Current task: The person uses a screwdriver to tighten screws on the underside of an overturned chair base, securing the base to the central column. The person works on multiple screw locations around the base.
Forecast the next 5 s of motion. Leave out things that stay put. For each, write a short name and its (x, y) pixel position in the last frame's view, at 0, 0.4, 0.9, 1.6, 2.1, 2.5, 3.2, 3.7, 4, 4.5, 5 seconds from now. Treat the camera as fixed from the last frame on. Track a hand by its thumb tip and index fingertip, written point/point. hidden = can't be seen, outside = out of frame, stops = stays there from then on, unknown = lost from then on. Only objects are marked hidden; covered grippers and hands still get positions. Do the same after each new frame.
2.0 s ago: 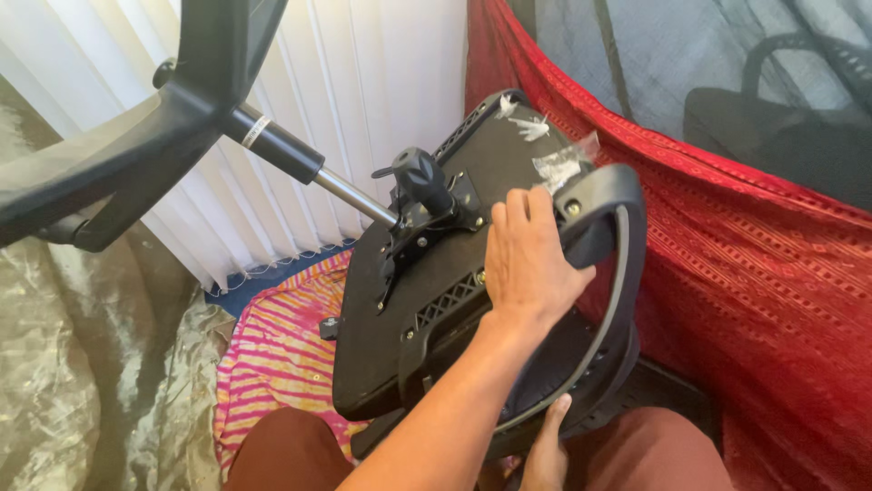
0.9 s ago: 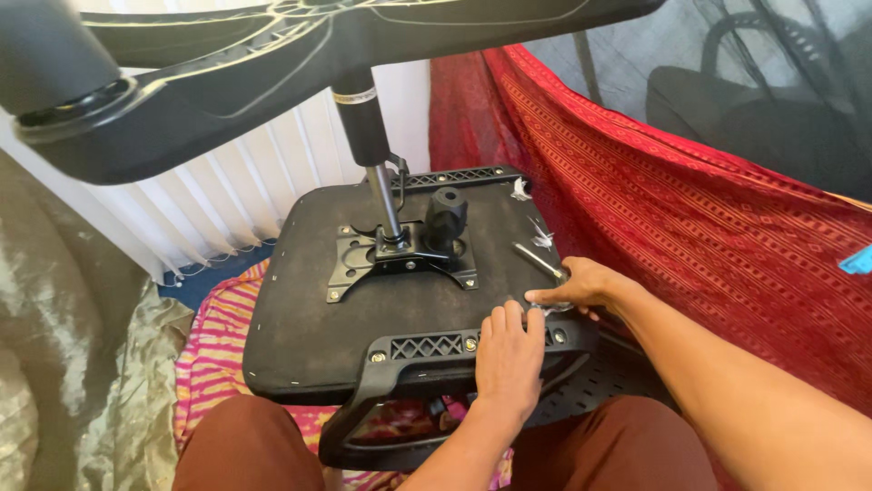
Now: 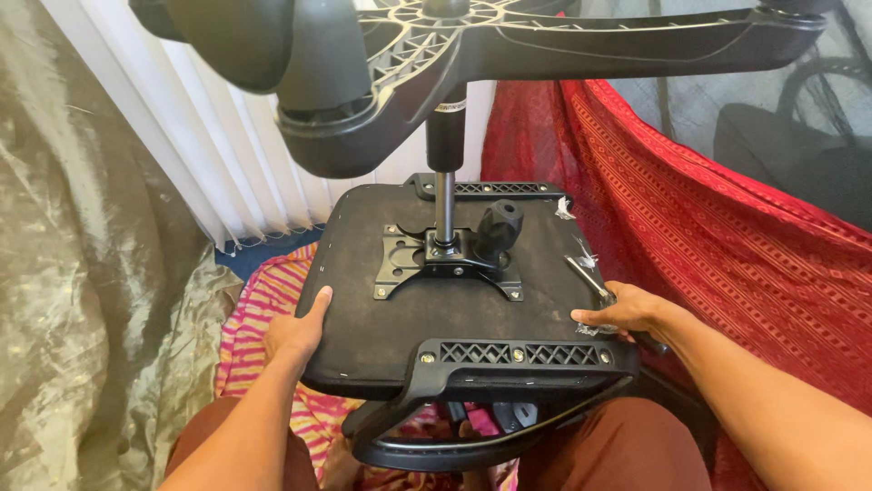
black office chair: (446, 247) (443, 257) (425, 253) (403, 265) (370, 264) (332, 258) (364, 267) (361, 267) (376, 260) stops
black-handled screwdriver: (613, 300) (611, 296) (584, 280) (557, 271) (533, 296) (474, 365) (438, 432) (529, 293) (519, 305) (516, 298) (512, 298)
left hand: (328, 293)/(302, 327) (329, 308)/(304, 345) (308, 314)/(284, 353) (277, 350)/(258, 381) (263, 346)/(213, 356) (265, 364)/(178, 419) (299, 353)/(216, 348) (282, 353)/(210, 339) (285, 341)/(221, 319) (287, 344)/(251, 345) (278, 343)/(227, 340)
right hand: (572, 319)/(596, 315) (572, 316)/(594, 312) (554, 307)/(576, 302) (537, 301)/(545, 282) (501, 320)/(526, 322) (430, 371)/(463, 391) (401, 439)/(428, 464) (500, 317)/(525, 281) (497, 329)/(521, 311) (506, 328)/(533, 311) (504, 323)/(525, 303)

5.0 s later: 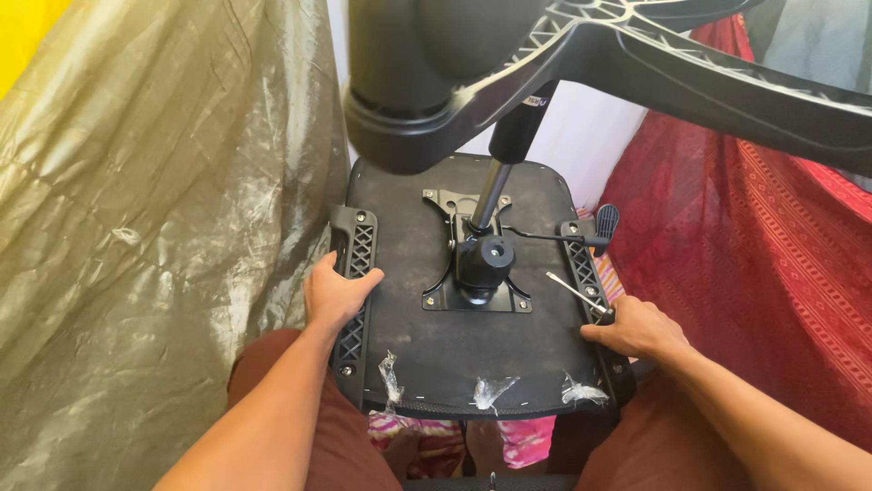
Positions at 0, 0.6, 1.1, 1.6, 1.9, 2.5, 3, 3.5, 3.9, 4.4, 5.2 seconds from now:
black-handled screwdriver: (604, 312) (602, 310) (534, 303) (517, 302) (460, 310) (422, 295) (409, 319) (409, 336) (398, 338) (399, 330) (388, 344)
left hand: (377, 270)/(339, 253) (374, 274)/(343, 262) (380, 264)/(348, 261) (388, 267)/(341, 265) (380, 264)/(348, 262) (379, 259)/(342, 261) (389, 284)/(381, 292) (385, 318)/(382, 327) (384, 328)/(384, 318) (384, 327)/(378, 311) (384, 323)/(377, 305)
right hand: (587, 333)/(616, 324) (583, 337)/(610, 338) (539, 321)/(542, 296) (522, 316)/(525, 287) (475, 327)/(474, 301) (414, 271)/(448, 247) (388, 301)/(433, 278) (388, 315)/(411, 301) (388, 327)/(396, 335) (402, 315)/(407, 309) (391, 328)/(397, 325)

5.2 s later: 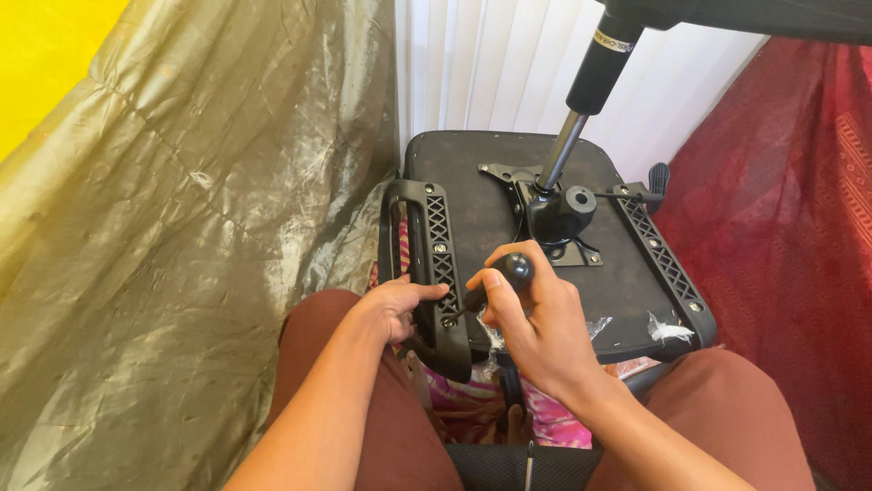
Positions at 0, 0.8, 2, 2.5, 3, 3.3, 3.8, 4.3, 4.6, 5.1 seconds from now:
black-handled screwdriver: (485, 291) (484, 293) (486, 279) (486, 272) (481, 271) (478, 270) (467, 274) (461, 269) stops
left hand: (446, 290)/(436, 274) (448, 286)/(435, 273) (466, 204)/(478, 230) unknown
right hand: (491, 274)/(491, 274) (486, 281)/(488, 276) (480, 267)/(484, 258) (474, 268)/(486, 268) (474, 271)/(495, 244) (466, 267)/(487, 243) (455, 265)/(475, 235) (450, 262)/(465, 238) (467, 250)/(467, 227) (479, 249)/(463, 222)

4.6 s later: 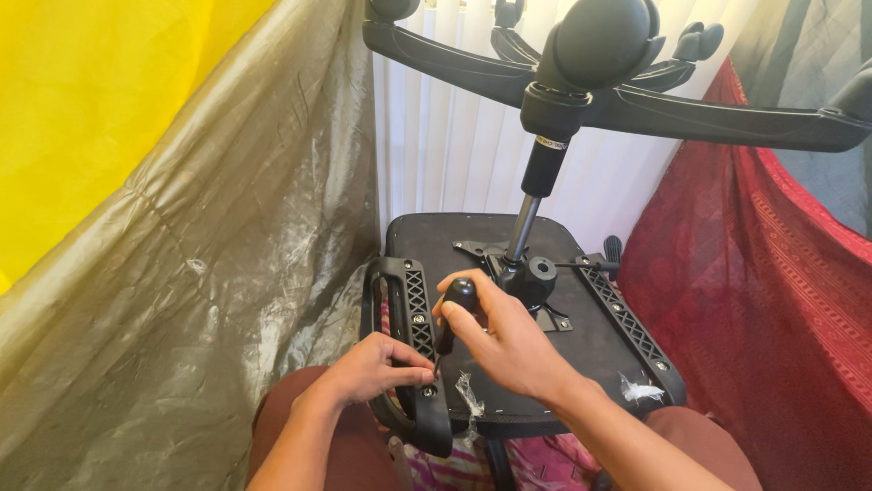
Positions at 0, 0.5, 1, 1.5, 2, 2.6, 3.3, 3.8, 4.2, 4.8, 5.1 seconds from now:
left hand: (426, 378)/(432, 374) (419, 337)/(420, 358) (426, 336)/(426, 359) (426, 335)/(427, 362) (422, 332)/(421, 356) (417, 335)/(424, 362) (417, 333)/(424, 363) (420, 335)/(432, 362) (432, 337)/(421, 362) (430, 339)/(426, 365) (429, 338)/(428, 364)
right hand: (451, 310)/(449, 290) (461, 309)/(446, 286) (459, 281)/(451, 278) (468, 273)/(452, 289) (458, 278)/(431, 287) (455, 279)/(450, 288) (448, 284)/(446, 285) (459, 276)/(432, 272) (461, 273)/(454, 284) (473, 264)/(441, 285) (460, 267)/(439, 285)

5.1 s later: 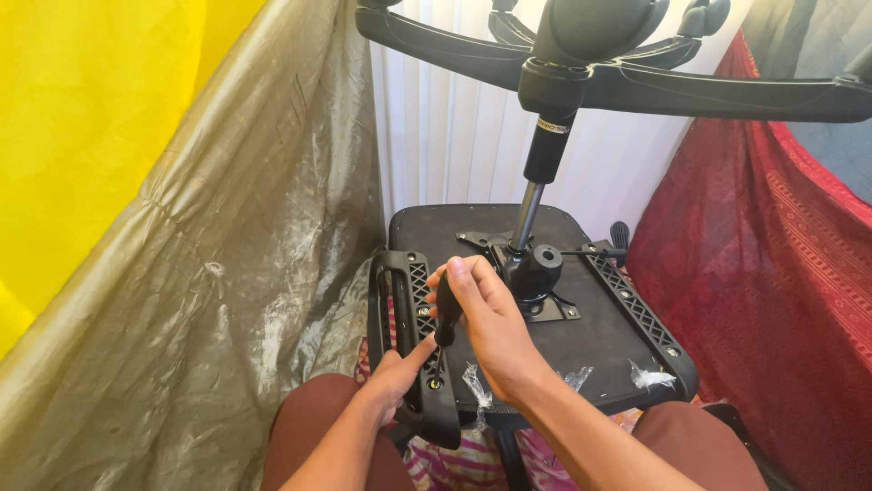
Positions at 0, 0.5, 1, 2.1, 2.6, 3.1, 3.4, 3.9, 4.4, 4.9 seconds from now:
right hand: (461, 263)/(440, 281) (452, 263)/(433, 286) (446, 264)/(412, 295) (468, 266)/(448, 299) (443, 288)/(453, 288) (453, 265)/(431, 277) (465, 253)/(423, 272) (454, 288)/(452, 275) (459, 272)/(464, 282) (468, 265)/(449, 267)

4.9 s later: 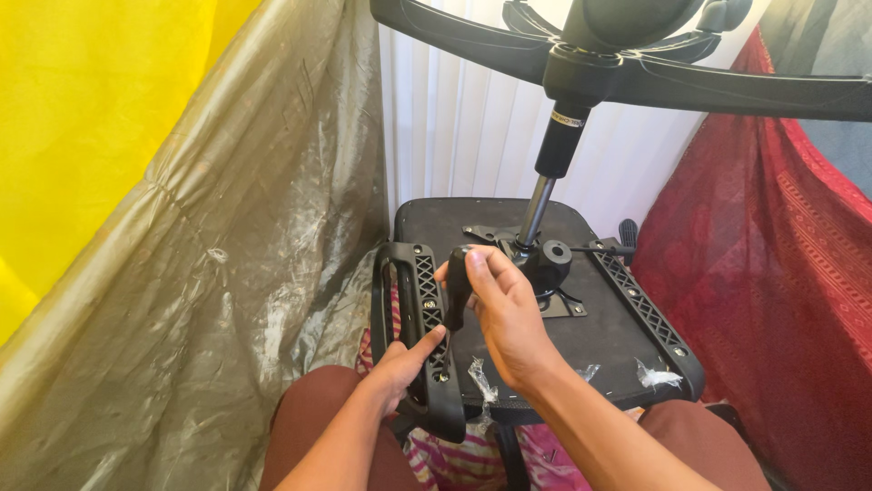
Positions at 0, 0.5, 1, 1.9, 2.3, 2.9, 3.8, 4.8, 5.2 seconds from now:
black-handled screwdriver: (455, 303) (462, 307) (459, 306) (458, 310) (464, 309) (457, 308) (444, 356) (439, 333) (483, 296)
left hand: (439, 328)/(430, 353) (439, 327)/(434, 354) (440, 327)/(425, 352) (439, 327)/(436, 352) (439, 327)/(429, 353) (440, 326)/(422, 352) (439, 326)/(426, 354) (437, 321)/(424, 348) (450, 344)/(431, 354)
right hand: (476, 257)/(456, 259) (481, 254)/(467, 267) (498, 248)/(448, 264) (478, 251)/(456, 271) (504, 245)/(448, 273) (497, 249)/(434, 265) (434, 373)/(458, 361) (431, 341)/(438, 325) (462, 239)/(478, 272)

